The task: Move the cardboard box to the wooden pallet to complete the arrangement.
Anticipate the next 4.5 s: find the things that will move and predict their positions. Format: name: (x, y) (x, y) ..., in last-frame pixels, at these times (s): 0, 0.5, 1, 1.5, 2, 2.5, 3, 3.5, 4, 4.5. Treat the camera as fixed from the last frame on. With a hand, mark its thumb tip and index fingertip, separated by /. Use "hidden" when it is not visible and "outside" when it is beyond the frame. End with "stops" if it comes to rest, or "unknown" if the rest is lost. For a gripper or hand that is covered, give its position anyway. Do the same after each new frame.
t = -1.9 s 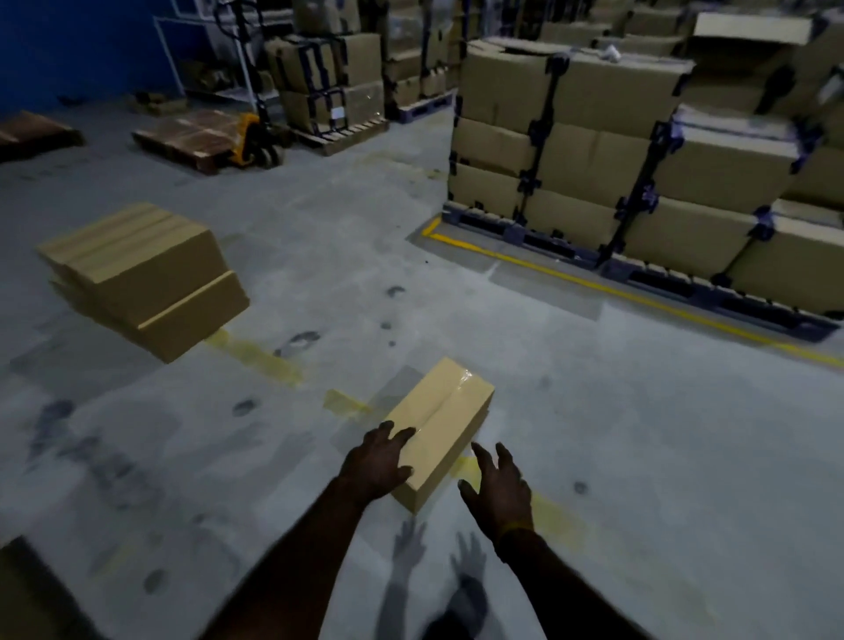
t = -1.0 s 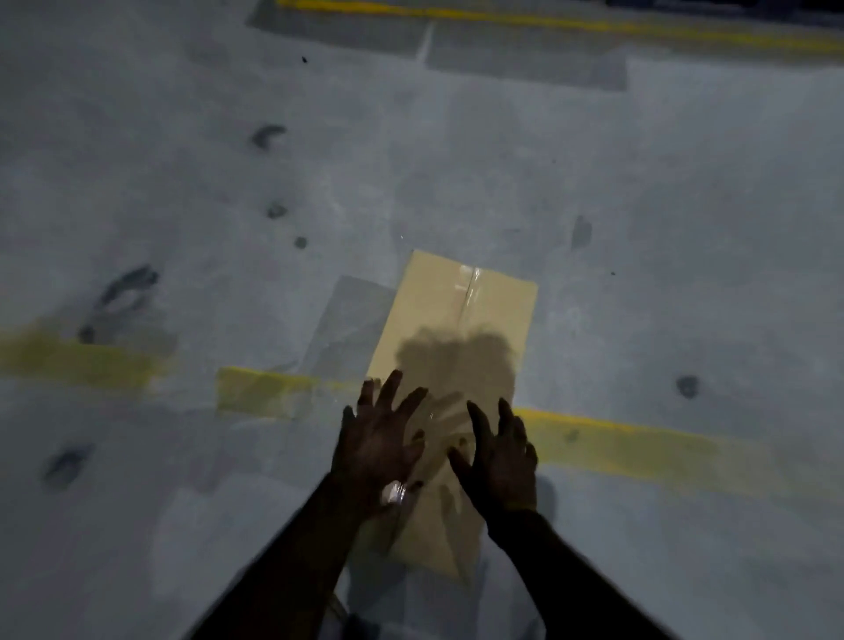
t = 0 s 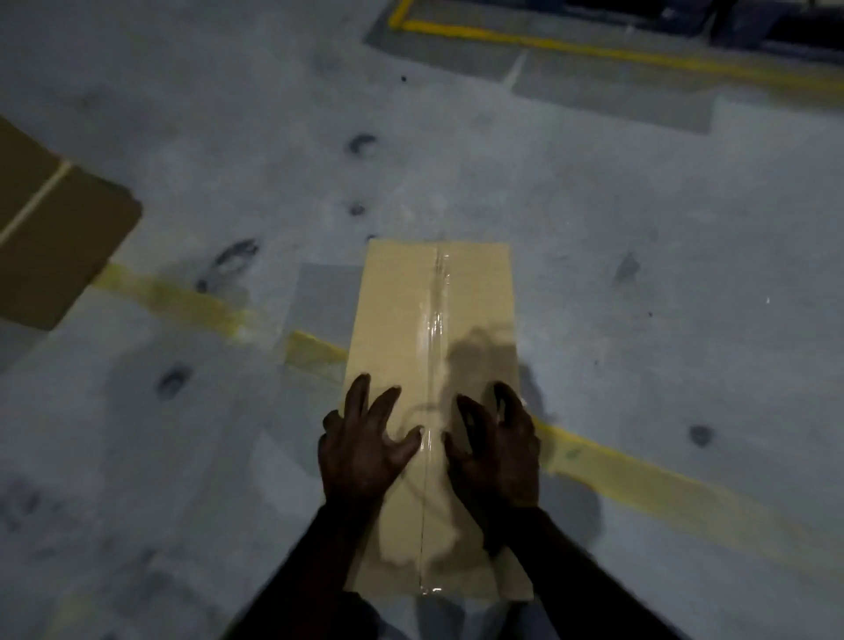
long taped cardboard box: (433, 396) outside hidden hidden hidden hidden hidden hidden hidden hidden
left hand: (420, 433)/(393, 392) outside unknown
right hand: (446, 437)/(465, 398) outside unknown

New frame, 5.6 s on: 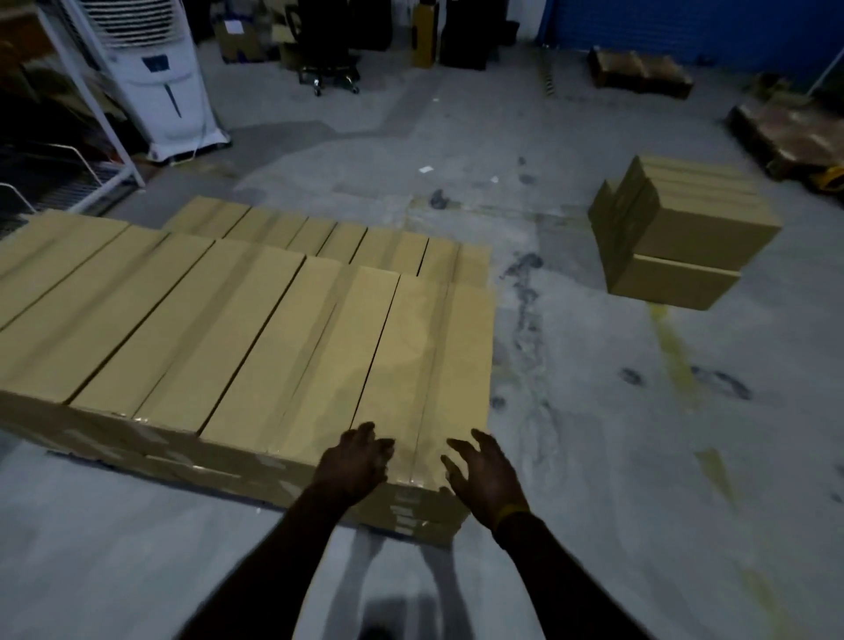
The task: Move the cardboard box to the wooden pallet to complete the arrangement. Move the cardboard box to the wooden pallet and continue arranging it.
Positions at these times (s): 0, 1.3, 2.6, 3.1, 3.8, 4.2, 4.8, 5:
long taped cardboard box: (716, 219) (716, 219) (716, 219) (716, 219) (716, 219) (716, 219) (696, 219) (696, 219)
left hand: (388, 466)/(393, 436) (717, 349)/(704, 313) (686, 153)/(684, 140) (670, 125)/(673, 116) (688, 116)/(699, 112) (703, 142)/(712, 139) (673, 201)/(688, 198) (677, 199)/(691, 196)
right hand: (449, 468)/(451, 438) (750, 357)/(746, 324) (704, 159)/(710, 151) (686, 138)/(695, 134) (701, 129)/(715, 131) (708, 150)/(722, 156) (685, 203)/(704, 207) (684, 205)/(701, 207)

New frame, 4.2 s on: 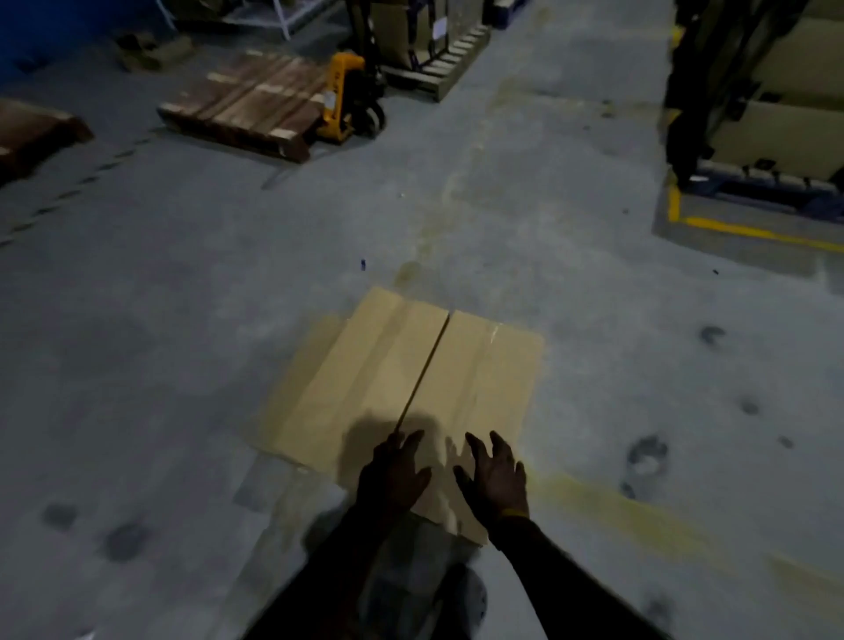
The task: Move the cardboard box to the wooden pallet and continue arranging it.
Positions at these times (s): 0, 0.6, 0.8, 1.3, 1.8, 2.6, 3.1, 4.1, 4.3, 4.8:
long taped cardboard box: (468, 409) (467, 419) (466, 417) (467, 418) (463, 456) outside hidden hidden hidden hidden
left hand: (430, 462)/(418, 421) (437, 459)/(435, 423) (439, 454)/(435, 419) (447, 445)/(443, 417) (424, 495)/(433, 450) outside unknown
right hand: (458, 464)/(473, 431) (463, 457)/(485, 433) (462, 458)/(479, 432) (464, 451)/(485, 437) (445, 506)/(486, 485) outside unknown

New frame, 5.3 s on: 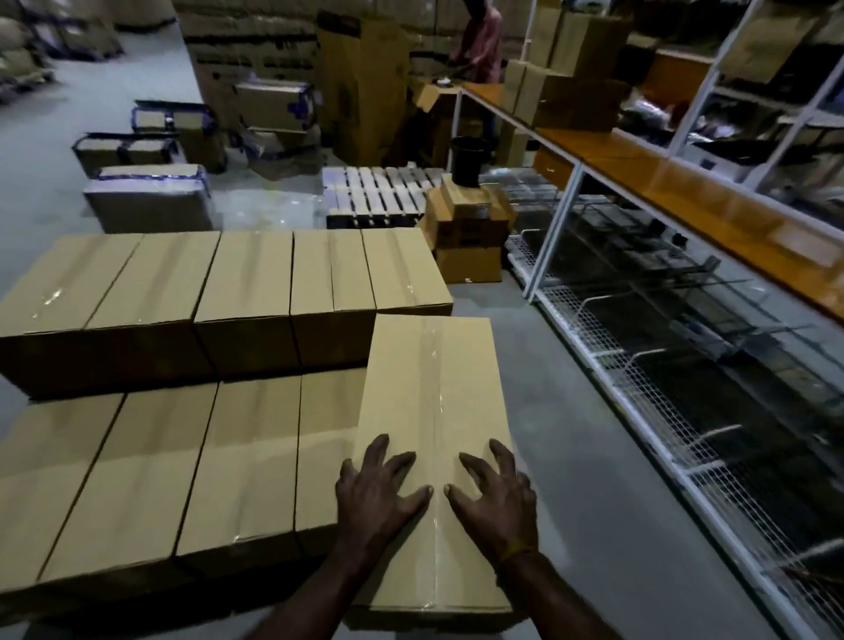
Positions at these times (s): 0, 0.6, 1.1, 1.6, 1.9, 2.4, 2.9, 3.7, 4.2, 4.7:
long taped cardboard box: (433, 445) (446, 411) (444, 398) (446, 396) (443, 388) (442, 383) (442, 382) (442, 382) hidden hidden
left hand: (434, 481)/(413, 446) (455, 428)/(434, 412) (453, 455)/(438, 428) (445, 477)/(449, 451) (437, 471)/(443, 443) (433, 465)/(439, 437) (441, 478)/(429, 441) unknown
right hand: (451, 480)/(464, 451) (466, 427)/(468, 409) (475, 450)/(471, 429) (484, 472)/(471, 451) (479, 462)/(467, 442) (478, 456)/(465, 437) (473, 478)/(463, 443) unknown

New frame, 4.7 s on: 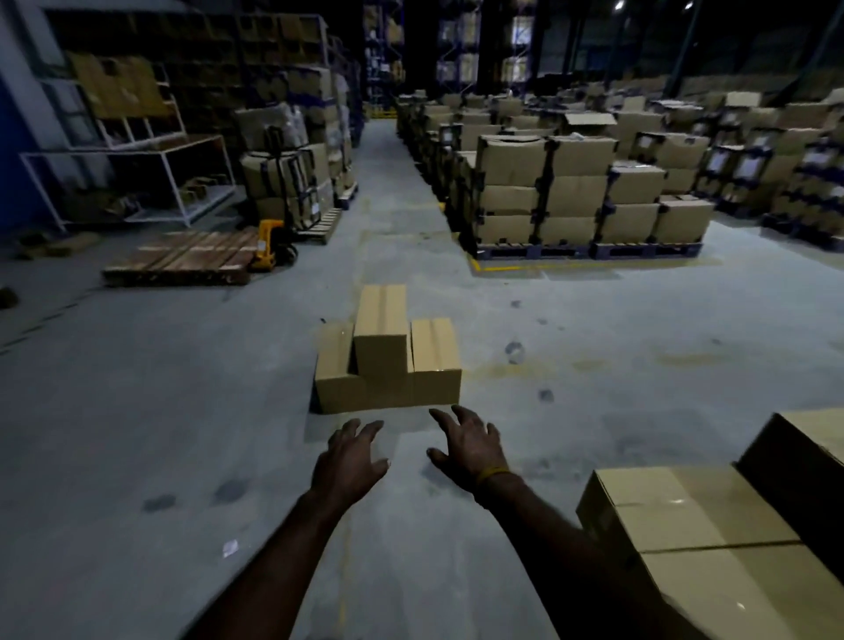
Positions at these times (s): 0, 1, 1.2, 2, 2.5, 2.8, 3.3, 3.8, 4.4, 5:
long taped cardboard box: (382, 317) (382, 317) (382, 317) (382, 317) (382, 317) (384, 311) (397, 285) (435, 288) (520, 375) (665, 541)
left hand: (388, 458)/(377, 418) (358, 299)/(353, 282) (365, 288)/(360, 273) (378, 298)/(374, 289) (380, 317)/(374, 307) (380, 310)/(375, 303) (389, 281)/(388, 278) (411, 283)/(422, 273) (485, 362)/(517, 354) (609, 511)/(658, 505)
right hand: (430, 447)/(437, 406) (381, 296)/(388, 278) (385, 283)/(391, 267) (385, 298)/(390, 289) (384, 315)/(392, 308) (384, 306)/(393, 303) (395, 280)/(408, 279) (420, 288)/(442, 287) (494, 372)/(525, 385) (622, 530)/(675, 573)

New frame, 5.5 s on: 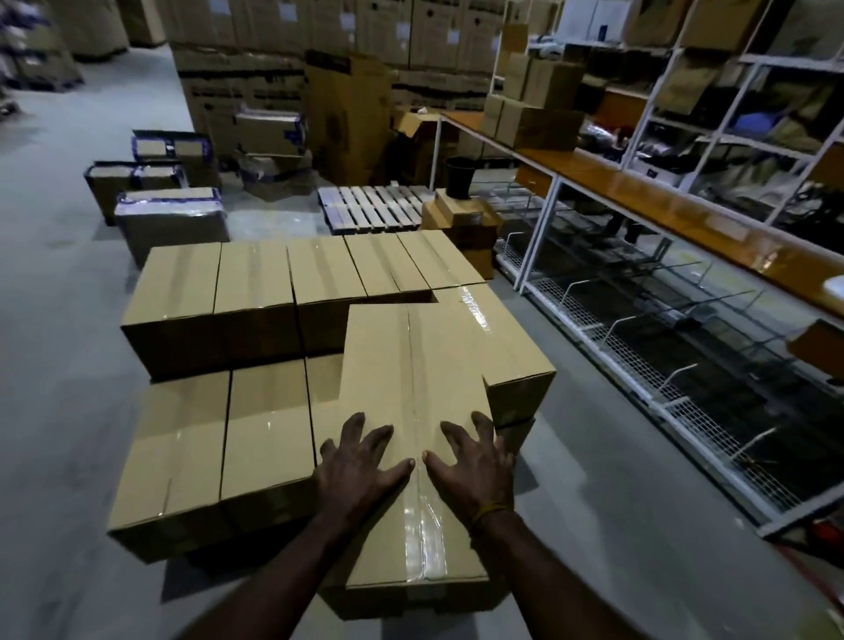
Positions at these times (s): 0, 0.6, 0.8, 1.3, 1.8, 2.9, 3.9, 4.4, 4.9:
long taped cardboard box: (415, 429) (428, 361) (423, 354) (432, 371) (442, 372) (442, 348) stops
left hand: (415, 458)/(388, 419) (429, 387)/(406, 370) (427, 382)/(406, 367) (432, 392)/(415, 378) (437, 419)/(424, 395) (436, 408)/(433, 388) (432, 401)/(430, 381) (452, 429)/(443, 405) (493, 524)/(465, 486)
right hand: (429, 450)/(445, 420) (436, 388)/(444, 371) (432, 385)/(438, 370) (439, 392)/(443, 378) (456, 422)/(452, 401) (465, 404)/(456, 388) (465, 396)/(456, 378) (488, 413)/(479, 395) (511, 505)/(495, 472)

